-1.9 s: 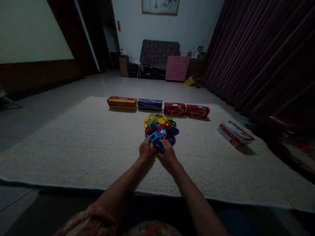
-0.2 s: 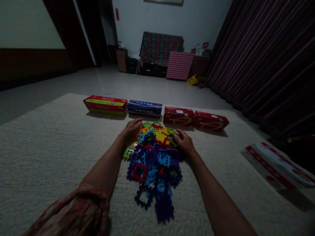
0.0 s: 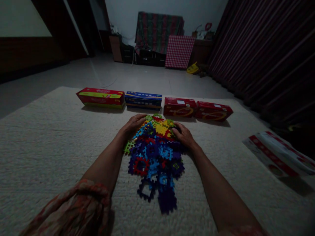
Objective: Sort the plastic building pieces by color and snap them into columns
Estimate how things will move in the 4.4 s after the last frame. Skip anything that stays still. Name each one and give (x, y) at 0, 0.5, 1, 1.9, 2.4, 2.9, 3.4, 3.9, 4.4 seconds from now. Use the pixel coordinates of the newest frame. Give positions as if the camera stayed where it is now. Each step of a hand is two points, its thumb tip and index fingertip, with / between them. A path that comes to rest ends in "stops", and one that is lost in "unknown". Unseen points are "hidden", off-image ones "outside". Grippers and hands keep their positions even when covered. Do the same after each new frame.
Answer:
solid yellow plastic tile: (161, 128) (161, 128) (161, 128) (162, 129) (181, 123) (198, 134) (199, 135) (199, 135) hidden
yellow plastic building piece: hidden hidden hidden hidden hidden (162, 125) (162, 126) (161, 120) (189, 128)
small bunch of yellow plastic pieces: hidden hidden hidden (137, 127) (137, 127) (137, 127) (137, 127) (137, 127) (148, 127)
left hand: (147, 119)/(147, 117) (148, 117)/(149, 116) (143, 118)/(145, 116) (156, 133)/(161, 125) (155, 130)/(159, 125) (157, 131)/(161, 130) (156, 132)/(159, 134) (155, 131)/(157, 133) (147, 125)/(150, 124)
right hand: (173, 130)/(172, 124) (179, 126)/(177, 125) (179, 127)/(175, 125) (162, 132)/(161, 128) (176, 121)/(178, 119) (195, 128)/(197, 124) (163, 125)/(164, 120) (163, 121)/(160, 118) (191, 125)/(189, 121)

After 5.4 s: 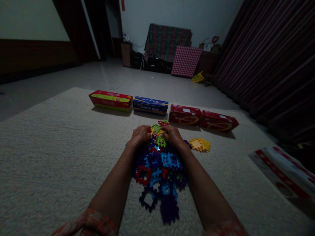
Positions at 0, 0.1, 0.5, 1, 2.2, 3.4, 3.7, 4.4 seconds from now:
small bunch of yellow plastic pieces: (154, 134) (154, 134) (152, 132) (155, 123) hidden hidden hidden hidden
left hand: (148, 133)/(151, 129) (148, 133)/(151, 130) (146, 130)/(150, 125) (147, 123)/(149, 119) (145, 127)/(147, 124) (140, 134)/(141, 129) (132, 130)/(136, 126) (138, 135)/(140, 128)
right hand: (163, 134)/(159, 130) (163, 133)/(160, 131) (162, 131)/(160, 132) (163, 124)/(161, 122) unknown

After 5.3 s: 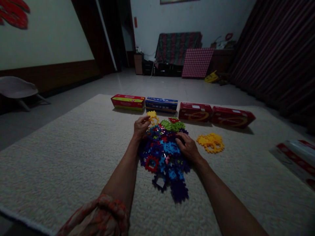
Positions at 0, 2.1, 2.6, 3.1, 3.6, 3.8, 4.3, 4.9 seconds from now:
yellow plastic building piece: hidden hidden hidden hidden (162, 131) (160, 128) (176, 133) (207, 138)
left hand: (150, 122)/(150, 117) (156, 133)/(158, 128) (157, 131)/(159, 131) (158, 136)/(163, 134) (157, 136)/(160, 135) (156, 133)/(159, 132) (170, 136)/(174, 133) (153, 134)/(157, 132)

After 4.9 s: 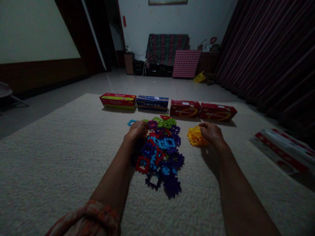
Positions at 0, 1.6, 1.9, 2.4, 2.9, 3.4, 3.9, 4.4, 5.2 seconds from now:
pile of multicolored plastic building pieces: (158, 150) (158, 150) (158, 150) (158, 150) (158, 150) (158, 150) (156, 149) (155, 145) (149, 146)
yellow plastic window tile: hidden hidden hidden hidden (147, 123) (167, 127) (180, 123) (186, 120) (188, 141)
right hand: (202, 128)/(198, 127) (168, 149)/(166, 137) (166, 152)/(162, 137) (171, 131)/(169, 126) (171, 130)/(168, 128) (170, 128)/(173, 124) (183, 123)/(185, 120) (189, 121)/(190, 118) (191, 141)/(193, 135)

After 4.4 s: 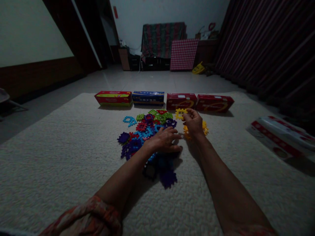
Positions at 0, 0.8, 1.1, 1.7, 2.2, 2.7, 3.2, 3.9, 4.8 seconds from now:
pile of multicolored plastic building pieces: (149, 140) (143, 140) (143, 142) (144, 137) (139, 135) (139, 137) stops
yellow plastic window tile: (181, 114) (183, 136) (198, 140) (225, 132) (216, 132) (213, 132) (207, 127) (202, 122) (212, 122)
left hand: (180, 149)/(182, 141) (162, 169)/(167, 160) (177, 158)/(178, 155) (182, 128)/(186, 120) (168, 127)/(168, 127) (184, 120)/(187, 116) (199, 123)/(202, 121) (195, 124)/(198, 119) (193, 119)/(196, 117)
right hand: (183, 114)/(185, 111) (186, 133)/(188, 129) (199, 140)/(200, 134) (227, 132)/(231, 130) (216, 133)/(219, 129) (214, 133)/(215, 130) unknown

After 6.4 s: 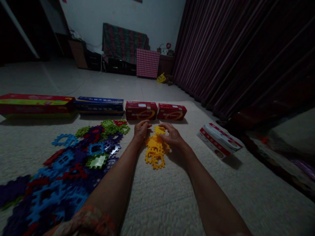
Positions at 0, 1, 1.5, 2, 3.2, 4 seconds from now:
solid yellow plastic tile: (160, 130) (172, 131) stops
right hand: (161, 136)/(159, 128) (170, 134)/(170, 128) (162, 135)/(159, 132) (161, 140)/(158, 139) (153, 140)/(150, 141) (162, 139)/(158, 138)

